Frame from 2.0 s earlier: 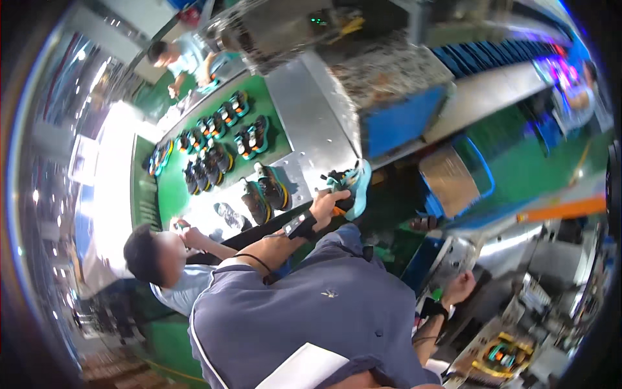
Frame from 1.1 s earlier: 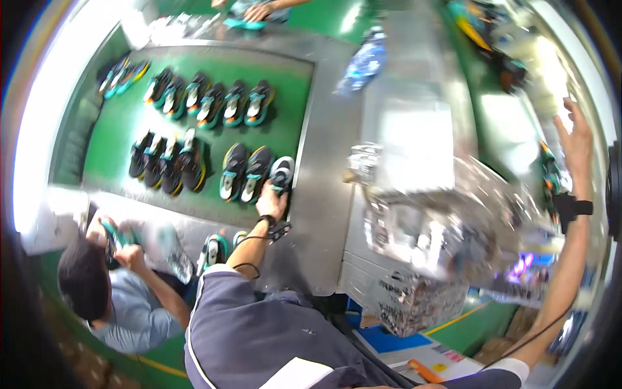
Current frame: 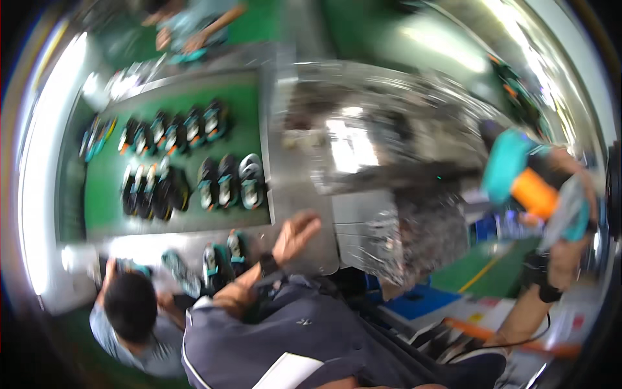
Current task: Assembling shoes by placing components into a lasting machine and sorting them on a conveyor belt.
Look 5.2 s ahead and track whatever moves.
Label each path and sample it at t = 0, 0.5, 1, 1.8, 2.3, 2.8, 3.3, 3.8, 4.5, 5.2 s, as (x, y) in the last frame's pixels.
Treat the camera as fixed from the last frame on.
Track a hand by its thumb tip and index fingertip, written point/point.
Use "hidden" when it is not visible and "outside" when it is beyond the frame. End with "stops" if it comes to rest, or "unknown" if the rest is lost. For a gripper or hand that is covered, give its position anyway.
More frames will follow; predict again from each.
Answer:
black sneaker with teal sole: (530, 180) (449, 357) outside outside outside outside hidden hidden hidden hidden
black and white sneaker with pale blue sole: hidden hidden outside outside (430, 355) (409, 363) (320, 294) (256, 156) (230, 123) (230, 123)
black sneaker with teal sole: hidden hidden hidden hidden hidden hidden hidden hidden (438, 9) (471, 358)
left hand: (312, 225)/(308, 215) (453, 347)/(449, 351) outside outside (421, 349)/(420, 340) (396, 356)/(395, 350) (315, 289)/(311, 285) (256, 157)/(251, 158) (283, 190)/(275, 180) (454, 339)/(456, 344)
right hand: (558, 202)/(568, 174) (455, 376)/(470, 368) outside outside outside (377, 356)/(380, 354) (467, 332)/(470, 329) (495, 53)/(490, 23) (444, 15)/(446, 2) (505, 352)/(516, 335)

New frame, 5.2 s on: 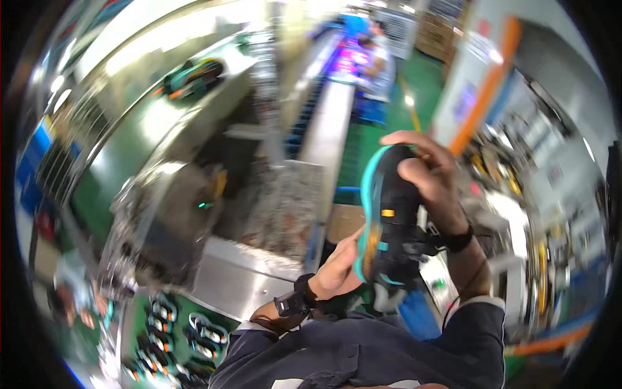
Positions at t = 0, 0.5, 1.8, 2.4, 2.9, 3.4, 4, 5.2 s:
black sneaker with teal sole: (391, 216) (507, 277) (502, 257) (512, 253) hidden hidden hidden hidden
black sneaker with yellow and teal sole: hidden (540, 283) (499, 225) (431, 280) (284, 328) (177, 299) (159, 297) (159, 297)
black sneaker with yellow and teal sole: hidden hidden hidden hidden hidden (142, 136) (139, 139) (514, 313)
left hand: (341, 236)/(384, 219) (501, 281)/(499, 264) (465, 243)/(458, 235) (405, 289)/(402, 288) (285, 320)/(283, 319) (189, 296)/(189, 297) (199, 298)/(190, 299) (514, 297)/(509, 286)
right hand: (407, 161)/(391, 138) (505, 287)/(514, 279) (509, 248)/(514, 253) (432, 281)/(431, 277) (432, 228)/(432, 222) (203, 111)/(192, 94) (156, 122)/(157, 105) (509, 320)/(516, 315)

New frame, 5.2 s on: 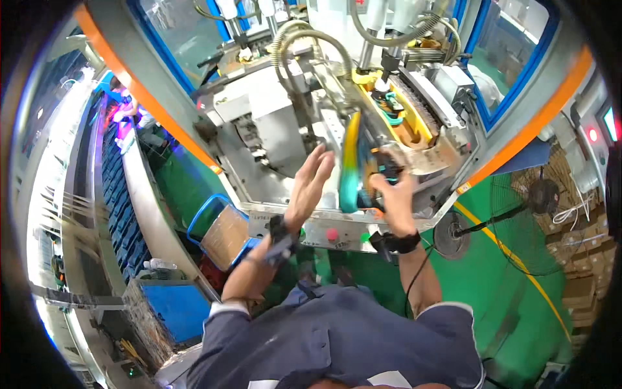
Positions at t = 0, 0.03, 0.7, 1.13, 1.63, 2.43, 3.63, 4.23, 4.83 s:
black sneaker with yellow and teal sole: (364, 163) (379, 161) (431, 112) (345, 106) (325, 103) (325, 103) hidden hidden hidden
black sneaker with teal sole: (388, 104) (388, 104) (341, 104) (228, 162) (212, 261) (241, 378) outside hidden hidden
black sneaker with yellow and teal sole: hidden hidden hidden hidden hidden hidden (106, 388) (164, 344) (405, 181)
left hand: (331, 158)/(325, 146) (337, 149)/(332, 141) (347, 109)/(340, 110) (234, 201)/(236, 189) (225, 283)/(224, 277) (249, 370)/(250, 368) outside (154, 340)/(170, 322) (372, 179)/(359, 163)
right hand: (371, 177)/(380, 155) (384, 174)/(393, 153) (437, 110)/(446, 104) (344, 101)/(354, 94) (305, 139)/(302, 120) (200, 207)/(199, 201) unknown

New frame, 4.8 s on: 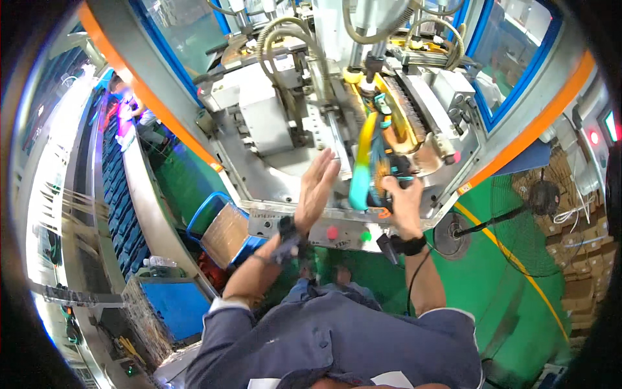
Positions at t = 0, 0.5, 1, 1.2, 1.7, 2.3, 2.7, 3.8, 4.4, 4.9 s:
black sneaker with yellow and teal sole: (376, 165) (449, 156) (354, 102) (342, 103) (337, 101) (337, 101) hidden hidden hidden hidden
black sneaker with teal sole: (381, 105) (345, 98) (277, 144) (209, 189) (221, 262) (227, 330) (240, 376) (234, 388) stops
black sneaker with yellow and teal sole: hidden hidden hidden hidden hidden hidden hidden (85, 346) (178, 300) (388, 175)
left hand: (338, 164)/(328, 150) (357, 113)/(340, 106) (274, 168)/(280, 162) (210, 223)/(213, 213) (225, 284)/(225, 277) (236, 335)/(238, 330) (239, 374)/(242, 373) (221, 374)/(219, 378) (163, 306)/(189, 286) (361, 180)/(353, 160)
right hand: (382, 180)/(392, 165) (455, 165)/(471, 154) (353, 90)/(363, 87) (342, 98)/(353, 94) (281, 217)/(277, 212) (280, 213)/(277, 210) (94, 264)/(92, 258) (77, 335)/(74, 326) (136, 256)/(142, 244) (394, 191)/(404, 177)

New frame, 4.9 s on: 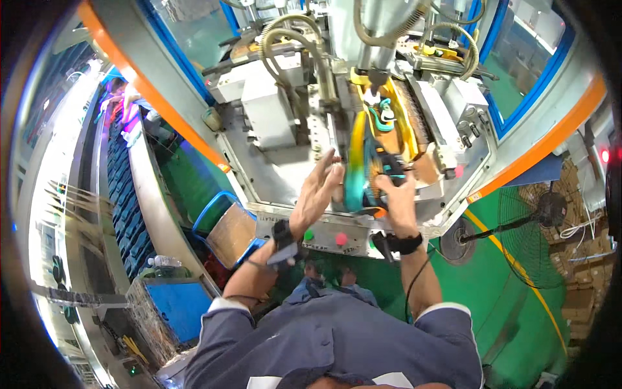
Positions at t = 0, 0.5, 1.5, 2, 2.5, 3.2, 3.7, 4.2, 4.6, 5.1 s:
black sneaker with yellow and teal sole: (369, 163) (440, 159) (342, 110) (342, 110) hidden hidden hidden hidden hidden hidden
black sneaker with yellow and teal sole: (382, 112) (352, 105) (203, 251) (233, 323) (215, 388) outside hidden hidden hidden hidden
black sneaker with yellow and teal sole: hidden hidden hidden hidden hidden outside hidden (158, 330) (358, 225) (483, 209)
black sneaker with yellow and teal sole: hidden hidden hidden hidden hidden hidden hidden hidden (450, 170) (401, 119)
left hand: (339, 168)/(332, 151) (363, 119)/(347, 110) (211, 278)/(210, 269) (246, 325)/(249, 320) (225, 384)/(229, 380) outside (202, 381)/(200, 373) (158, 341)/(165, 315) (353, 250)/(333, 209) (402, 128)/(387, 118)
right hand: (376, 178)/(386, 164) (448, 168)/(465, 154) (312, 154)/(311, 142) (302, 223)/(297, 221) (88, 289)/(83, 291) outside unknown

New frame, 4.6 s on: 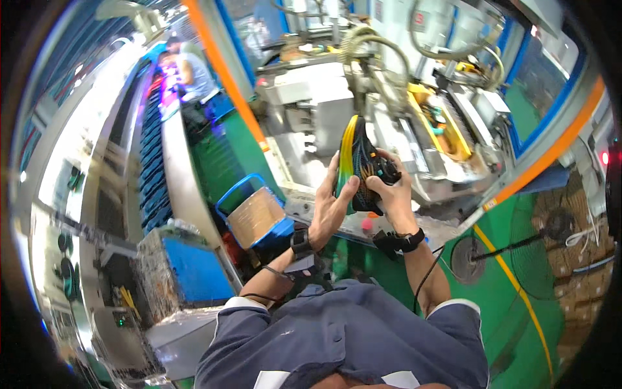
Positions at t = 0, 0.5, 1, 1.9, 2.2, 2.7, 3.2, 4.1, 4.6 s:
black sneaker with yellow and teal sole: (362, 167) (476, 174) (463, 119) (384, 110) (384, 110) hidden hidden hidden hidden
black sneaker with yellow and teal sole: (433, 119) (402, 106) (387, 110) (248, 203) (256, 263) (211, 362) (195, 383) hidden hidden
black sneaker with yellow and teal sole: hidden hidden hidden hidden hidden (86, 342) (86, 342) (78, 354) (259, 242)
left hand: (357, 180)/(340, 152) (403, 115)/(390, 109) (388, 115)/(387, 117) (258, 235)/(260, 232) (272, 275)/(273, 273) (227, 356)/(230, 354) (202, 376)/(206, 377) (141, 354)/(143, 326) (262, 258)/(274, 223)
right hand: (366, 177)/(375, 153) (482, 178)/(493, 165) (463, 108)/(470, 107) (333, 184)/(331, 180) (333, 208)/(329, 205) (134, 198)/(132, 194) (72, 311)/(65, 309) unknown

